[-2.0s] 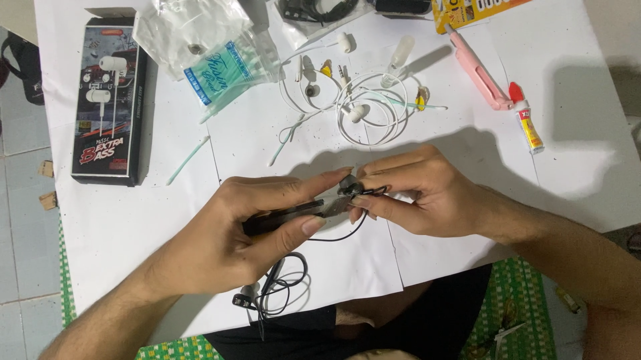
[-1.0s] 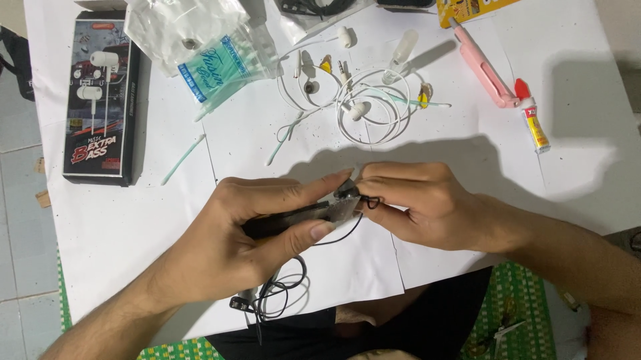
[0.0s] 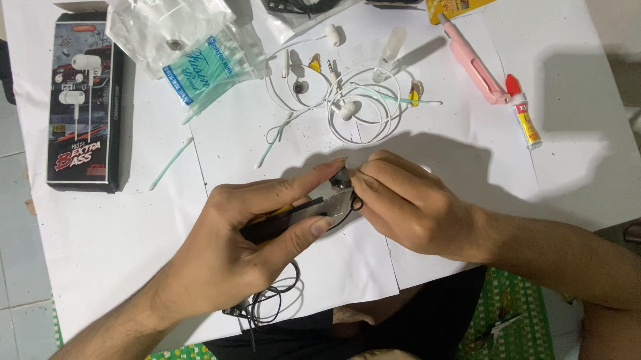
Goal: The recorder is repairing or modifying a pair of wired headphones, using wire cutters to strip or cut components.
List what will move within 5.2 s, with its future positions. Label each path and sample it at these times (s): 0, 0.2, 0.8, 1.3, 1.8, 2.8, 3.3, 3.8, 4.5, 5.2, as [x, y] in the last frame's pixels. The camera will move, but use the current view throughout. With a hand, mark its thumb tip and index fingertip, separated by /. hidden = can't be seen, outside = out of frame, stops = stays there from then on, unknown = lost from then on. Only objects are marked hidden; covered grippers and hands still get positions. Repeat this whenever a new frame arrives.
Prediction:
black and yellow utility knife: [293, 215] [294, 215] [284, 215] [282, 228] [280, 238] [273, 238] [270, 240] [274, 235] [277, 232] [285, 229]
black wired earphones: [342, 182] [340, 178] [332, 182] [334, 201] [339, 210] [341, 206] [340, 209] [342, 207] [341, 202] [338, 195]
left hand: [322, 230]/[337, 172] [323, 227]/[336, 166] [309, 228]/[326, 170] [306, 245]/[328, 197] [308, 259]/[335, 215] [296, 258]/[333, 209] [292, 265]/[333, 207] [301, 254]/[333, 210] [305, 251]/[332, 202] [310, 246]/[330, 194]
right hand: [359, 196]/[355, 176] [361, 191]/[354, 174] [354, 196]/[342, 180] [355, 215]/[341, 201] [359, 224]/[346, 217] [354, 226]/[344, 225] [354, 226]/[342, 227] [353, 223]/[347, 219] [352, 223]/[347, 203] [353, 214]/[350, 199]

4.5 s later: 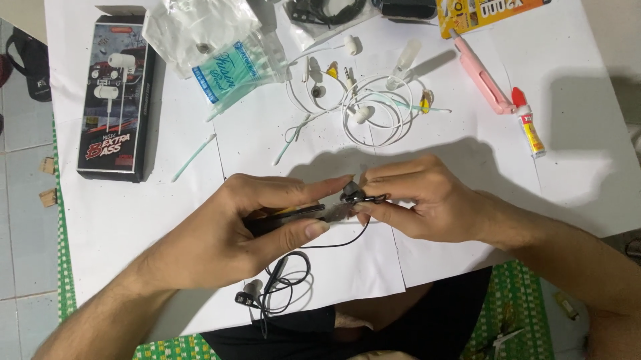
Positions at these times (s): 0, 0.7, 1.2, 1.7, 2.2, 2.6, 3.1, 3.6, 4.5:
black and yellow utility knife: [294, 215] [302, 213] [303, 207] [302, 198] [298, 204] [302, 212] [304, 214] [302, 215] [301, 219]
black wired earphones: [353, 194] [349, 189] [350, 179] [353, 174] [348, 179] [350, 183] [352, 185] [352, 187] [355, 196]
left hand: [319, 234]/[347, 190] [324, 230]/[344, 184] [329, 222]/[346, 173] [315, 214]/[341, 160] [312, 216]/[337, 150] [319, 226]/[345, 162] [320, 228]/[347, 160] [320, 229]/[347, 163] [324, 238]/[352, 186]
right hand: [363, 215]/[359, 195] [363, 208]/[361, 193] [365, 197]/[362, 180] [359, 191]/[355, 184] [366, 190]/[355, 199] [362, 206]/[357, 205] [362, 204]/[351, 199] [363, 204]/[358, 207] [363, 213]/[358, 203]

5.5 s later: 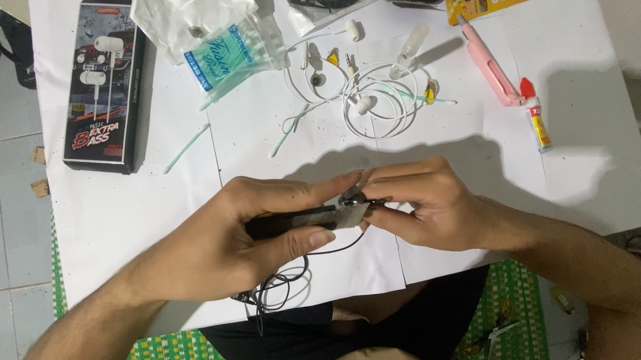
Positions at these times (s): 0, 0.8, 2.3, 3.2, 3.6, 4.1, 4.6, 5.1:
black wired earphones: [353, 198] [359, 202] [360, 200] [354, 196] [353, 196] [353, 191] [353, 187] [353, 184]
left hand: [325, 243]/[358, 185] [317, 253]/[358, 195] [316, 245]/[354, 190] [322, 237]/[351, 191] [324, 239]/[351, 189] [325, 237]/[351, 183] [334, 234]/[360, 169] [333, 231]/[360, 168]
right hand: [365, 220]/[356, 198] [370, 221]/[362, 221] [370, 216]/[359, 210] [363, 217]/[359, 211] [363, 211]/[354, 195] [362, 207]/[361, 189] [364, 204]/[361, 182] [365, 200]/[363, 182]

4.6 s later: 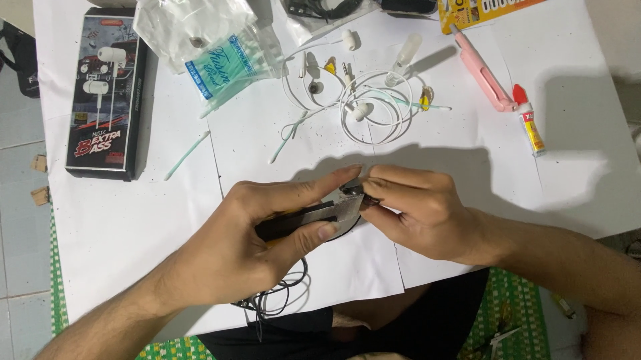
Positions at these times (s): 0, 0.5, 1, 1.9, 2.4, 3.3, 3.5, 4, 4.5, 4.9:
black and yellow utility knife: [306, 216] [306, 214] [300, 227] [293, 232] [296, 230] [296, 223] [297, 221] [300, 216] stops
black wired earphones: [352, 189] [352, 187] [354, 205] [357, 207] [359, 204] [358, 199] [358, 198] [358, 194] [351, 194] [348, 192]
left hand: [332, 234]/[357, 170] [331, 232]/[357, 170] [319, 248]/[358, 191] [306, 258]/[353, 192] [308, 253]/[352, 193] [317, 243]/[351, 194] [318, 241]/[350, 191] [318, 237]/[349, 187] [323, 233]/[350, 190] [324, 238]/[350, 181]
right hand: [362, 207]/[359, 184] [363, 203]/[361, 184] [366, 224]/[354, 214] [367, 225]/[355, 225] [367, 225]/[357, 226] [365, 220]/[352, 220] [366, 218]/[356, 215] [365, 213]/[359, 215] [358, 219]/[359, 213] [364, 217]/[362, 218]

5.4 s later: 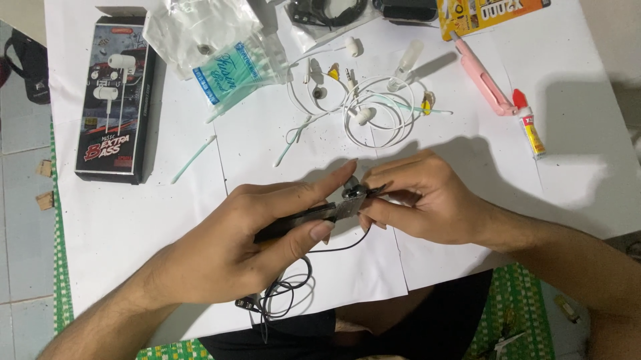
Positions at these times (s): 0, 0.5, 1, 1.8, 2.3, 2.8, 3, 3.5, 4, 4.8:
black and yellow utility knife: [306, 217] [308, 217] [305, 226] [308, 227] [308, 232] [310, 233] [311, 232] [311, 243] [310, 241] [304, 232]
black wired earphones: [354, 190] [356, 194] [356, 204] [359, 205] [359, 208] [358, 209] [358, 210] [361, 213] [361, 214] [360, 208]
left hand: [326, 233]/[352, 169] [322, 235]/[352, 174] [315, 245]/[354, 189] [314, 246]/[353, 192] [316, 247]/[355, 195] [315, 247]/[355, 194] [313, 249]/[355, 197] [317, 262]/[362, 197] [317, 259]/[362, 195] [315, 247]/[356, 197]
right hand: [367, 209]/[360, 209] [366, 215]/[355, 211] [369, 220]/[355, 222] [370, 223]/[359, 223] [370, 224]/[361, 225] [370, 224]/[362, 226] [371, 224]/[369, 227] [375, 228]/[373, 234] [371, 234]/[366, 234] [371, 227]/[367, 232]

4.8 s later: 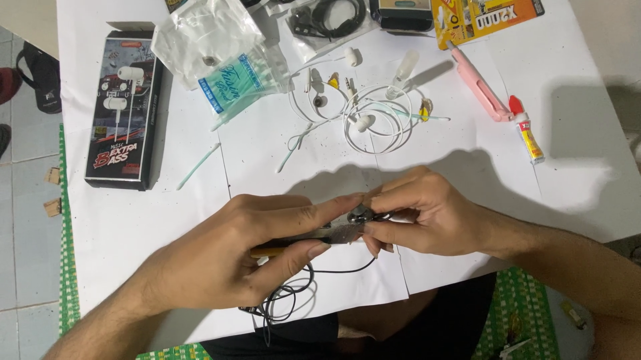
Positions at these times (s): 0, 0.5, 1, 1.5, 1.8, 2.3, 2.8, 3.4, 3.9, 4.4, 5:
black and yellow utility knife: [306, 238] [306, 232] [308, 224] [305, 226] [303, 226] [301, 237] [298, 242] [300, 239] [301, 235] [305, 227] [309, 221]
black wired earphones: [361, 215] [357, 214] [354, 206] [349, 203] [348, 206] [354, 219] [354, 227] [358, 224] [358, 218] [354, 210] [354, 200]
left hand: [316, 252]/[356, 204] [322, 250]/[355, 201] [326, 243]/[350, 195] [325, 241]/[348, 195] [320, 245]/[348, 198] [316, 261]/[352, 209] [311, 266]/[350, 220] [319, 260]/[351, 216] [322, 254]/[349, 210] [327, 247]/[350, 200] [332, 236]/[350, 183]
right hand: [371, 233]/[367, 238] [364, 231]/[365, 238] [364, 226]/[350, 214] [361, 221]/[354, 226] [359, 223]/[351, 226] [364, 235]/[354, 236] [366, 245]/[358, 248] [369, 239]/[360, 241] [366, 235]/[366, 239] [362, 227]/[352, 214] [362, 214]/[362, 200]

